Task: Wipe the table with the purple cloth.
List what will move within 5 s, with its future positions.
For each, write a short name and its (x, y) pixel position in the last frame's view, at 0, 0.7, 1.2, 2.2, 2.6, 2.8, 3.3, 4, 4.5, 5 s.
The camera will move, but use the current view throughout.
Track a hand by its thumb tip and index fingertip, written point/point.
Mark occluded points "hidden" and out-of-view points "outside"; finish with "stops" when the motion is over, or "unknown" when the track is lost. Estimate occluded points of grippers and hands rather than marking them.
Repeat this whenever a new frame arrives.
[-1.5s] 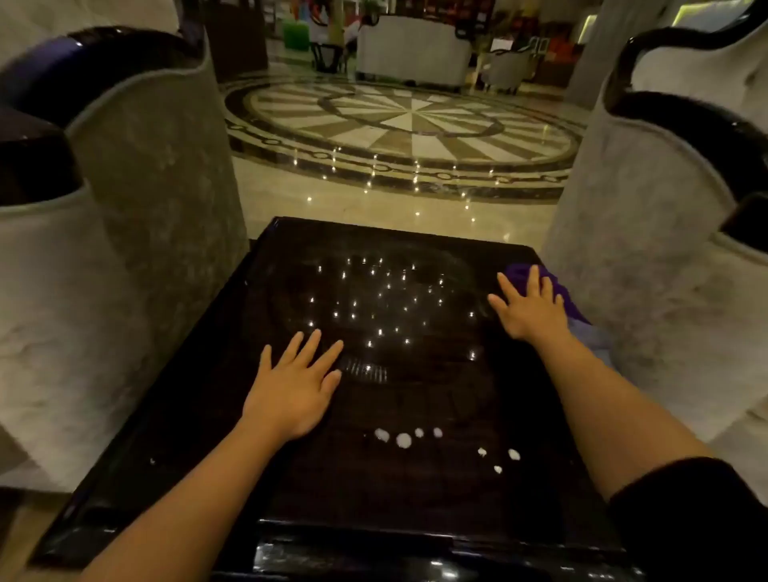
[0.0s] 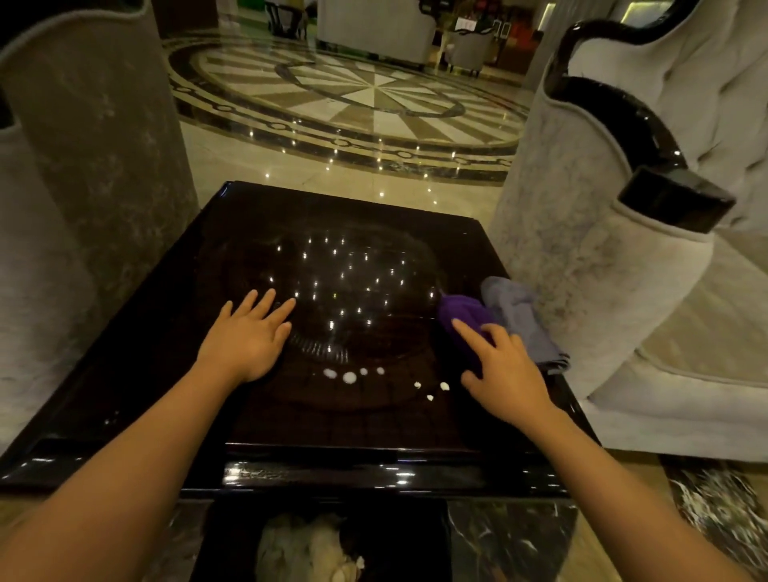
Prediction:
purple cloth: (470, 326) (441, 349) (378, 356) (308, 428) (304, 488) (300, 507) (383, 373) (453, 239) (453, 240) (457, 247)
small white scraps: (384, 379) (384, 379) (358, 382) (336, 479) hidden hidden hidden hidden hidden hidden
right hand: (463, 366)/(459, 312) (430, 359)/(425, 332) (373, 364)/(365, 338) (320, 423)/(300, 408) (321, 479)/(299, 464) (328, 483)/(304, 477) (422, 348)/(400, 343) (473, 238)/(471, 232) (467, 243)/(474, 227) (453, 264)/(472, 241)

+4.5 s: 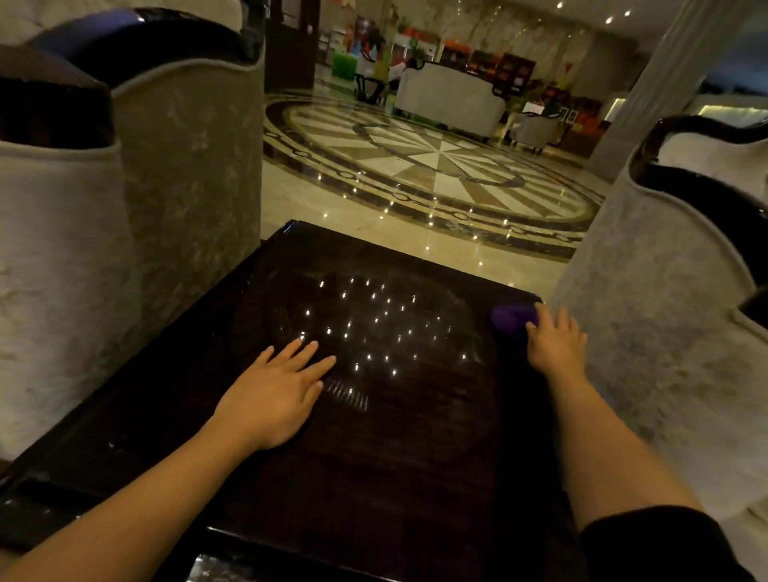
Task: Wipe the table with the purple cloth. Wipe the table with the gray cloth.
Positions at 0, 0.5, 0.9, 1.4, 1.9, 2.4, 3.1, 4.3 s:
purple cloth: (518, 319) (520, 327) (538, 345) stops
gray cloth: (614, 476) (614, 476) (614, 476) (599, 456) (583, 482) (500, 534) outside outside
right hand: (532, 323)/(541, 306) (511, 344)/(536, 321) (528, 352)/(566, 322) (549, 415)/(566, 382) (530, 422)/(535, 385) (440, 429)/(436, 385) (335, 552)/(314, 482) outside/(299, 578)

